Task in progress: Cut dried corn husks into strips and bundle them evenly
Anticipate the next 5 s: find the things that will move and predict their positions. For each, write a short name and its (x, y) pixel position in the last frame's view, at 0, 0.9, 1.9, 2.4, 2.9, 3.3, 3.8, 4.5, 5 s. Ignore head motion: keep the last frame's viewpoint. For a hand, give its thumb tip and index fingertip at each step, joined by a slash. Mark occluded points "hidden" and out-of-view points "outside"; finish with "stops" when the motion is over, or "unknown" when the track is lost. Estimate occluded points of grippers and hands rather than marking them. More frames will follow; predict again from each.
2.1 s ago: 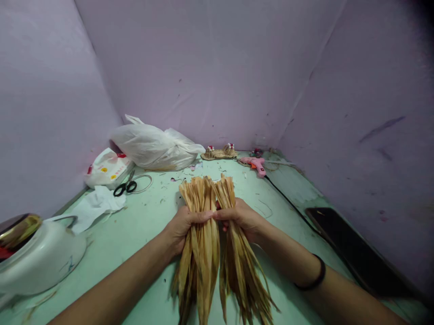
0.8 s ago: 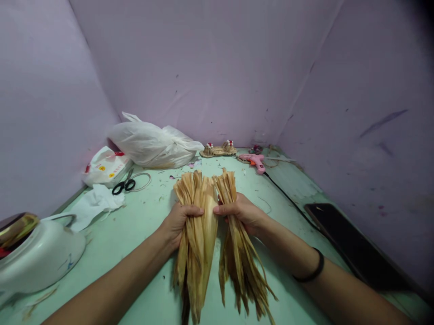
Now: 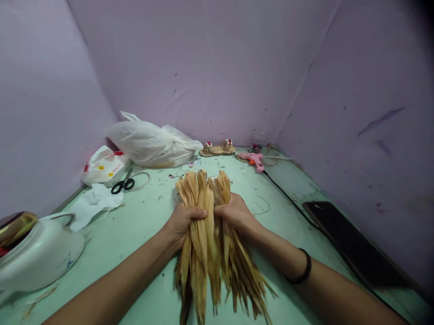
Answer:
bundle of dried corn husks: (197, 235) hidden (195, 235) (195, 234) (195, 237) (195, 235) (191, 234) (186, 240) (190, 246)
bundle of corn husk strips: (233, 240) (232, 237) (231, 238) (229, 237) (229, 239) (235, 226) (243, 226) (232, 243) (229, 252)
right hand: (216, 212)/(212, 204) (208, 209)/(213, 202) (210, 205)/(217, 207) (209, 211)/(210, 204) (212, 214)/(208, 205) (225, 198)/(226, 194) (226, 191)/(230, 187) (209, 210)/(213, 203) (205, 219)/(210, 212)

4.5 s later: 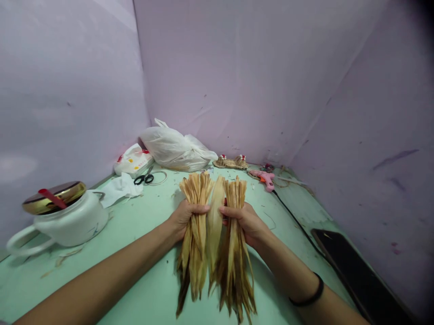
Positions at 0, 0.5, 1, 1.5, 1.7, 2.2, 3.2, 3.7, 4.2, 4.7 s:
bundle of dried corn husks: (195, 231) (197, 237) (196, 238) (189, 234) (189, 234) (192, 237) (194, 237) (196, 241) (196, 236) (197, 240)
bundle of corn husk strips: (235, 242) (231, 250) (230, 252) (256, 223) (303, 208) (279, 222) (230, 248) (229, 245) stops
left hand: (213, 209)/(219, 199) (216, 218)/(218, 204) (213, 221)/(216, 205) (206, 212)/(204, 208) (205, 212)/(202, 208) (210, 220)/(209, 210) (210, 219)/(216, 208) (212, 220)/(216, 205) (210, 220)/(213, 203) (212, 222)/(214, 206)
right hand: (219, 209)/(222, 205) (214, 216)/(218, 211) (213, 220)/(214, 209) (246, 197)/(250, 193) (292, 180)/(292, 171) (260, 188)/(264, 181) (215, 210)/(217, 208) (216, 217)/(219, 213) (210, 218)/(212, 208) (210, 219)/(208, 210)

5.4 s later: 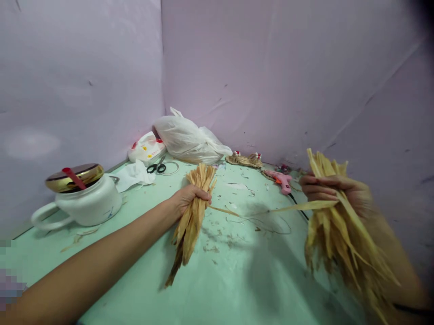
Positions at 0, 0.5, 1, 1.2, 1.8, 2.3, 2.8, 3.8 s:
bundle of dried corn husks: (192, 215) (211, 234) (206, 231) (207, 233) (214, 237) (206, 231) stops
bundle of corn husk strips: (339, 220) (255, 249) (262, 238) (250, 243) (248, 245) (249, 247) (244, 247) (248, 247)
left hand: (210, 198)/(210, 192) (232, 221)/(235, 209) (224, 212)/(222, 205) (228, 213)/(226, 209) (235, 222)/(238, 205) (229, 213)/(232, 207) (231, 214)/(232, 201) (219, 209)/(228, 199)
right hand: (316, 183)/(315, 176) (230, 209)/(238, 211) (248, 207)/(248, 202) (240, 209)/(237, 204) (230, 210)/(236, 209) (233, 211)/(232, 210) (229, 209)/(228, 205) (234, 214)/(235, 209)

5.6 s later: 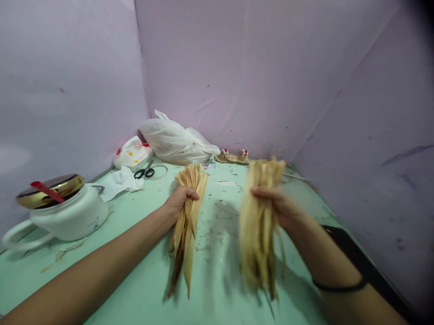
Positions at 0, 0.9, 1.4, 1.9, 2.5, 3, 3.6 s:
bundle of dried corn husks: (187, 220) (195, 232) (194, 229) (181, 219) (196, 231) (200, 233) (199, 234)
bundle of corn husk strips: (261, 224) (231, 242) (233, 236) (331, 197) (231, 238) (231, 243) (233, 242)
left hand: (198, 200)/(203, 193) (215, 213)/(218, 200) (216, 211)/(218, 200) (200, 198)/(199, 194) (216, 212)/(220, 200) (220, 208)/(220, 203) (220, 215)/(221, 200)
right hand: (254, 191)/(255, 186) (215, 212)/(214, 203) (226, 207)/(225, 202) (335, 163)/(337, 174) (218, 210)/(218, 204) (215, 215)/(220, 214) (218, 206)/(222, 208)

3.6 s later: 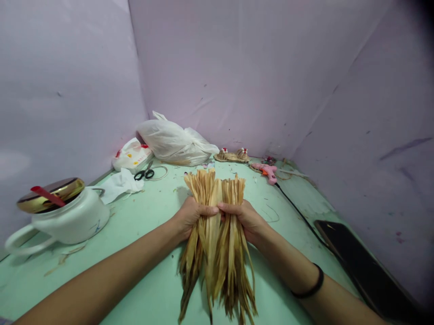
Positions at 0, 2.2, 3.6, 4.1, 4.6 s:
bundle of dried corn husks: (200, 233) (194, 226) (198, 233) (198, 236) (184, 218)
bundle of corn husk strips: (233, 240) hidden (234, 243) (232, 245) (276, 203)
left hand: (220, 213)/(221, 199) (210, 203)/(207, 198) (217, 214)/(218, 198) (216, 219)/(219, 206) (200, 197)/(199, 189)

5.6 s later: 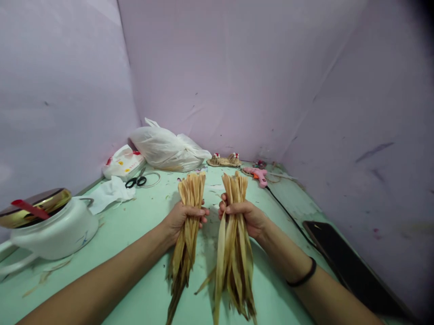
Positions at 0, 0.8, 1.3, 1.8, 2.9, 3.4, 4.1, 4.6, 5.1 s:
bundle of dried corn husks: (188, 235) (192, 235) (196, 239) (196, 240) (188, 237) (190, 240) (180, 233) (188, 237) (190, 239)
bundle of corn husk strips: (235, 237) (236, 238) (233, 241) (230, 243) (229, 245) (228, 247) (269, 205) (228, 248) (228, 250)
left hand: (204, 213)/(205, 205) (208, 217)/(210, 208) (214, 215)/(216, 214) (215, 218)/(215, 204) (204, 215)/(208, 206) (208, 218)/(211, 206) (196, 209)/(196, 205) (209, 214)/(212, 201) (212, 220)/(212, 206)
right hand: (230, 213)/(226, 199) (225, 207)/(228, 203) (218, 205)/(224, 206) (212, 213)/(217, 210) (212, 215)/(216, 211) (212, 218)/(212, 212) (262, 184)/(266, 184) (212, 212)/(216, 207) (210, 223)/(209, 214)

